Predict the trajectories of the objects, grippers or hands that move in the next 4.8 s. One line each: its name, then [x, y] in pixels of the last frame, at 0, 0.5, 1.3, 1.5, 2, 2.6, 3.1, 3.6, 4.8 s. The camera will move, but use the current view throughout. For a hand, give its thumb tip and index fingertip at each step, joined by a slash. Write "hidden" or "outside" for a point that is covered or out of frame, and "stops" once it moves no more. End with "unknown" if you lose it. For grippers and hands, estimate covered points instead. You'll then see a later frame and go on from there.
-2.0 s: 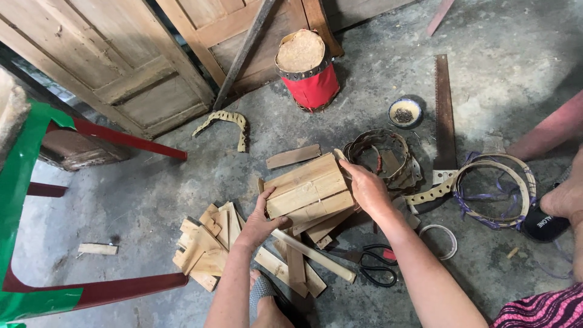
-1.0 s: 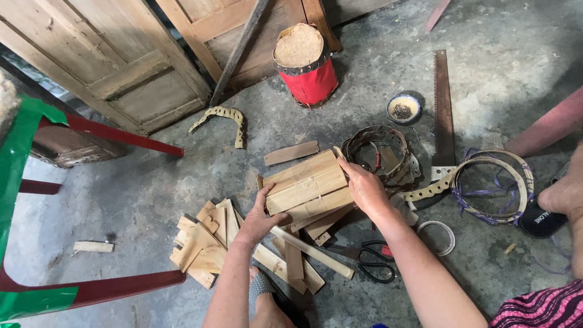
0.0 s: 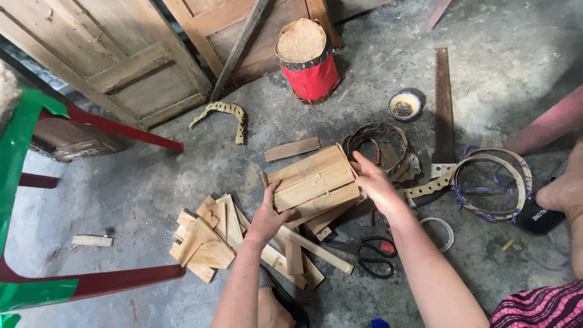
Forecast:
wooden slatted drum shell: [312, 184] [315, 189] [318, 192] [317, 193] [319, 194] [310, 182] [311, 187] stops
left hand: [295, 213]/[281, 181] [302, 220]/[283, 187] [273, 187]/[264, 176] [276, 188]/[264, 175] [276, 185]/[265, 181] [268, 190]/[256, 179] [275, 193]/[260, 186] stops
right hand: [358, 182]/[355, 153] [357, 171]/[357, 161] [351, 173]/[346, 167] [351, 169]/[346, 167] [351, 171]/[350, 168] [352, 176]/[352, 163] [350, 181]/[347, 167] [446, 194]/[445, 194] [414, 196]/[415, 198]

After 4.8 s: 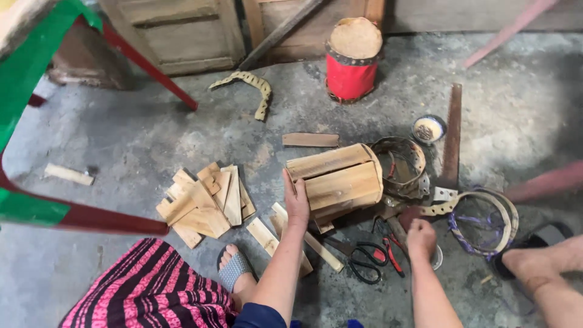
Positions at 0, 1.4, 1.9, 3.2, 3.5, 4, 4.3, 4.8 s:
red sandpaper piece with pale back: [410, 217] [367, 163] [373, 167] [399, 160] [416, 167] [398, 162] [387, 162] [390, 179]
left hand: [300, 175]/[284, 165] [310, 180]/[294, 161] [310, 181]/[293, 162] [308, 179]/[289, 162] [308, 181]/[291, 162] [309, 181]/[287, 164] [304, 176]/[285, 172] [313, 184]/[293, 173]
right hand: [416, 216]/[415, 219] [367, 185]/[361, 168] [382, 189]/[372, 167] [393, 169]/[389, 161] [419, 168]/[426, 158] [403, 165]/[408, 161] [389, 162]/[394, 157] [392, 174]/[395, 169]

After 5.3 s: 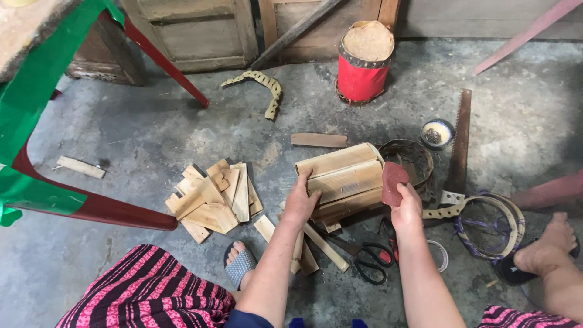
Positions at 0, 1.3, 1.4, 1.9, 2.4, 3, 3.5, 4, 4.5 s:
wooden slatted drum shell: [342, 180] [346, 181] [347, 178] [346, 178] [347, 177] [345, 182] [351, 190] [349, 180] [350, 180]
red sandpaper piece with pale back: [394, 183] [372, 180] [345, 185] [337, 185] [329, 187] [373, 169] [409, 175] [409, 177] [398, 159]
narrow wooden stave: hidden hidden hidden hidden hidden hidden [337, 167] [338, 155] [358, 147]
left hand: [320, 192]/[312, 168] [327, 200]/[320, 175] [326, 198]/[319, 174] [326, 199]/[318, 173] [326, 202]/[319, 176] [328, 204]/[320, 178] [323, 194]/[298, 172] [320, 184]/[312, 170] [327, 188]/[324, 172]
right hand: [399, 182]/[401, 177] [360, 191]/[350, 179] [337, 194]/[328, 185] [343, 198]/[334, 181] [337, 198]/[330, 189] [376, 179]/[375, 170] [409, 177]/[410, 174] [411, 175]/[412, 173] [394, 175]/[391, 163]

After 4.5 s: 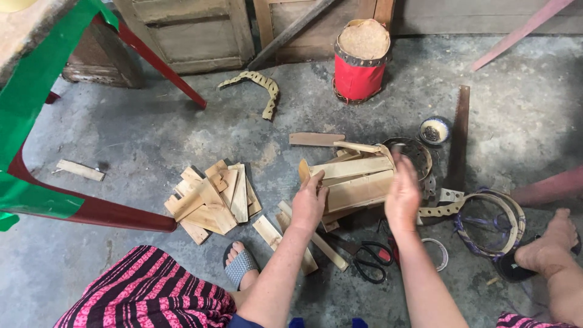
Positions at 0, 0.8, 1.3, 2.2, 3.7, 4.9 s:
wooden slatted drum shell: [350, 180] [353, 180] [351, 180] [357, 192] [353, 194] [362, 199]
red sandpaper piece with pale back: [399, 159] [340, 181] [358, 178] [413, 205] [400, 225] hidden
narrow wooden stave: [357, 147] [358, 146] [358, 146] [374, 151] [351, 167] [362, 182]
left hand: [326, 189]/[323, 172] [326, 189]/[324, 173] [327, 191]/[324, 174] [333, 208]/[334, 189] [336, 213]/[337, 196] [322, 201]/[317, 189]
right hand: [395, 175]/[392, 162] [349, 195]/[339, 183] [363, 188]/[356, 181] [414, 212]/[414, 206] [362, 180]/[357, 163] [375, 191]/[360, 178]

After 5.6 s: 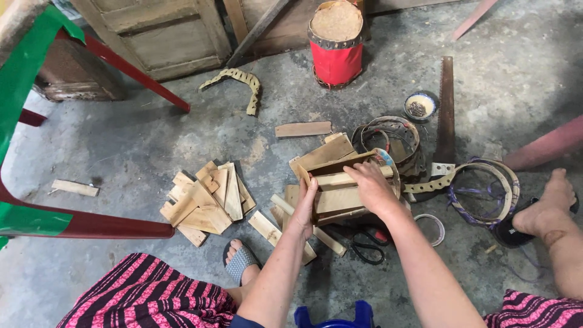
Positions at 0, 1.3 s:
right hand: [363, 184]/[345, 170] [343, 191]/[336, 175]

